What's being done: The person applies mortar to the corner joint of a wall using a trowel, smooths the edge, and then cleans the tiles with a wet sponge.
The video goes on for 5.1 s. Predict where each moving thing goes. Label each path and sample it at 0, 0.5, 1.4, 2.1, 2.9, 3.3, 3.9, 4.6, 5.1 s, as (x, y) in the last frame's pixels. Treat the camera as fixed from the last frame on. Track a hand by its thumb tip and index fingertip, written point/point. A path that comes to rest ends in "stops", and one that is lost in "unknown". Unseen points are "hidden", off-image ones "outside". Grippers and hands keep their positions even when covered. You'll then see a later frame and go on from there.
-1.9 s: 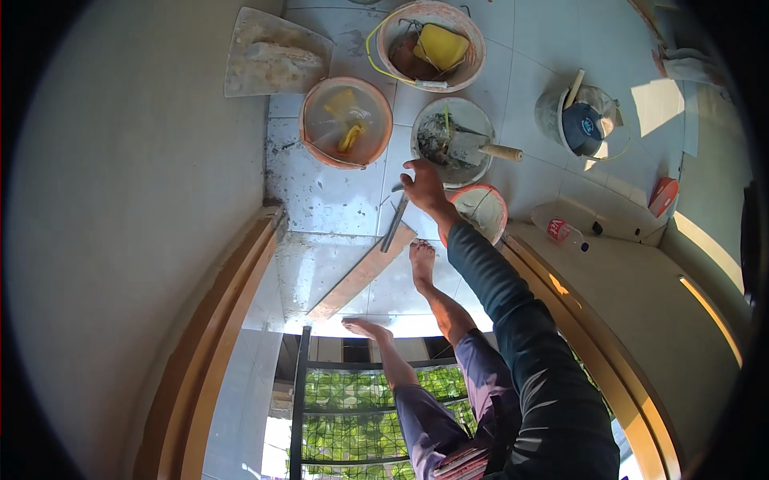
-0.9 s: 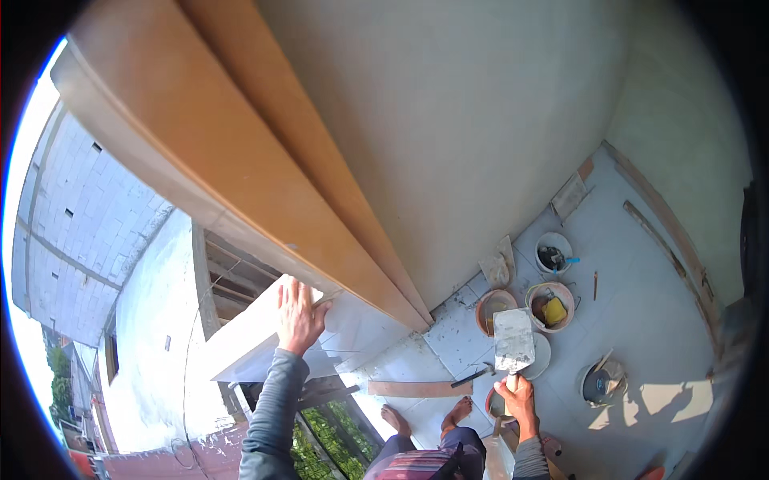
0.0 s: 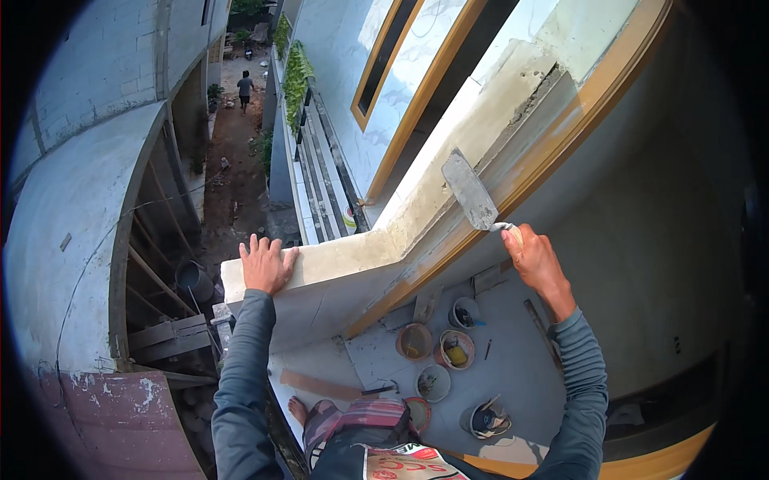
steel trowel with wooden handle: (475, 196) (517, 148) (458, 189) (454, 196) (415, 263) (443, 361) (448, 363) (548, 168) (428, 236)
left hand: (294, 251)/(277, 248) (292, 252)/(274, 253) (294, 249)/(276, 253) (292, 253)/(275, 255) (285, 253)/(270, 247) (363, 243)/(346, 207) (447, 202)/(413, 165) (474, 179)/(458, 131) (394, 205)/(376, 173)
right hand: (510, 228)/(523, 238) (518, 205)/(530, 223) (485, 225)/(499, 234) (475, 240)/(490, 250) (434, 300)/(446, 306) (438, 384)/(442, 394) (441, 387)/(443, 395) (548, 239)/(544, 241) (449, 259)/(460, 264)

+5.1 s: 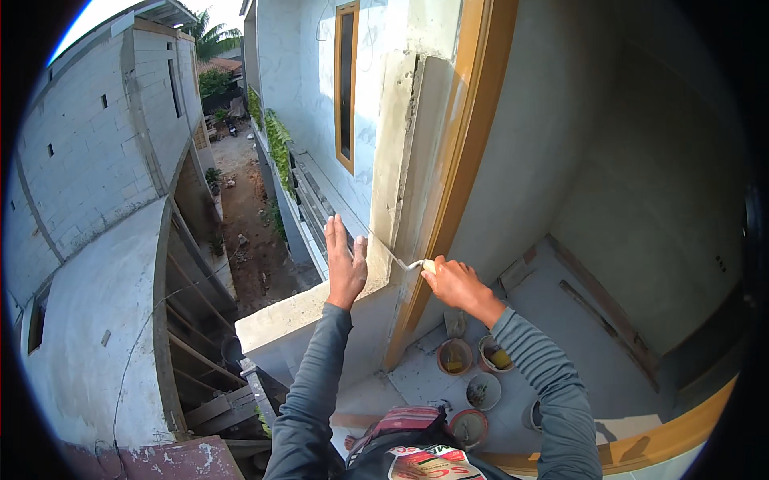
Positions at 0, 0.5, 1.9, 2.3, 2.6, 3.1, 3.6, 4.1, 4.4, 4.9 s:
steel trowel with wooden handle: (394, 257) (439, 370) (476, 397) stops
small wet yellow sponge: (453, 364) (453, 364) (453, 364) (453, 364) (445, 367) (453, 344) (474, 312) (473, 172) (413, 68) (398, 86)
left hand: (360, 238)/(337, 216) (371, 209)/(345, 179) unknown
right hand: (427, 271)/(444, 272) (455, 391)/(464, 395) (467, 409)/(471, 408) (446, 374)/(447, 371) (436, 377)/(438, 375) (445, 355)/(447, 363) (467, 319)/(466, 324) (471, 196)/(470, 152) (419, 84)/(417, 57) (399, 114)/(394, 91)

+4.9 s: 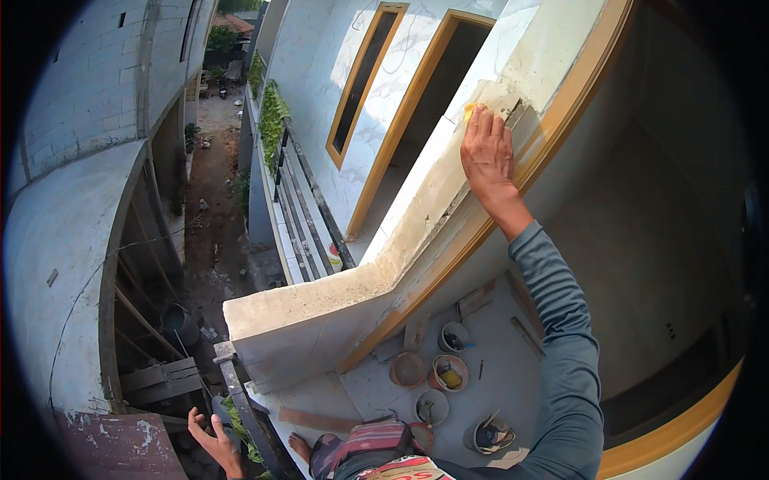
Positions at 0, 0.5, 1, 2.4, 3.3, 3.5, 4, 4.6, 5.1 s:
small wet yellow sponge: (473, 114) (478, 134) (427, 221) (373, 268) (372, 269) (371, 269) (349, 273) (372, 265) (270, 298)
left hand: (212, 418)/(193, 410) (227, 433)/(208, 426) (229, 429)/(212, 421) (219, 449)/(200, 440) (215, 442)/(198, 433) (215, 459)/(199, 452) (213, 455)/(197, 447) (206, 453)/(192, 445) (181, 416)/(165, 404)
right hand: (466, 139)/(471, 118) (473, 159)/(478, 132) (430, 246)/(431, 228) (384, 281)/(386, 277) (378, 287)/(384, 284) (379, 281)/(384, 273) (359, 281)/(361, 278) (371, 271)/(373, 268) (277, 294)/(278, 295)

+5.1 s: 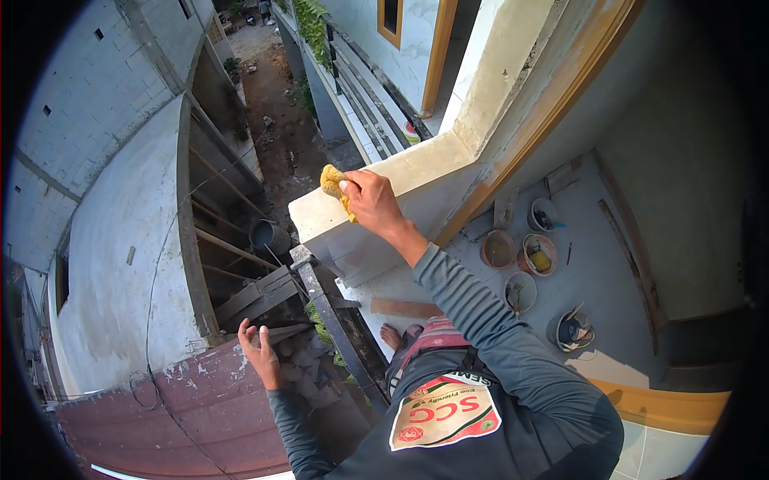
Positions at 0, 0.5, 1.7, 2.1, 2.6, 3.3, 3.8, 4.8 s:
small wet yellow sponge: (335, 185) (288, 242) (445, 138) (330, 198) (451, 280) (487, 266) hidden hidden
left hand: (265, 330)/(249, 322) (270, 329)/(254, 320) (298, 325)/(279, 309) (298, 297)/(278, 282) (397, 178)/(369, 148) (349, 216)/(336, 215) (355, 252)/(344, 253) (356, 248)/(347, 250)
right hand: (349, 179)/(352, 179) (306, 233)/(309, 231) (433, 140)/(442, 135) (337, 204)/(342, 201) (448, 275)/(449, 277) (487, 260)/(495, 264) (479, 276)/(479, 273) (479, 267)/(483, 266)

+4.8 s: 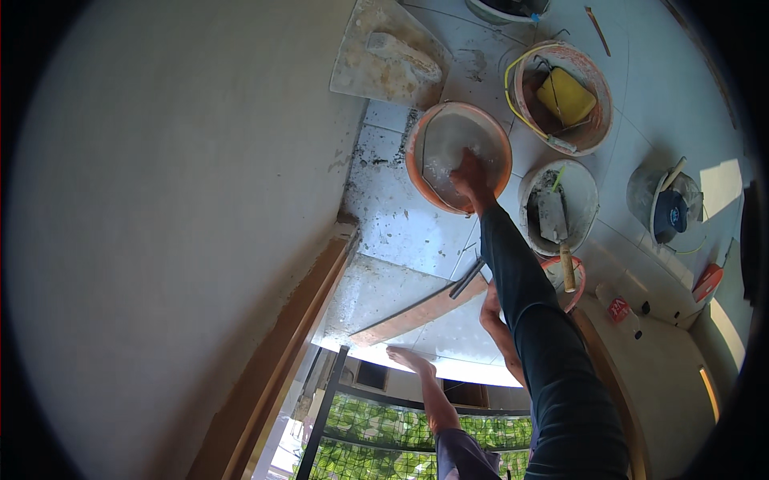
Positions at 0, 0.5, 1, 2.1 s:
left hand: (260, 415)/(261, 408) (205, 458)/(204, 446) outside outside
right hand: (454, 171)/(460, 158) (460, 151)/(471, 150) unknown

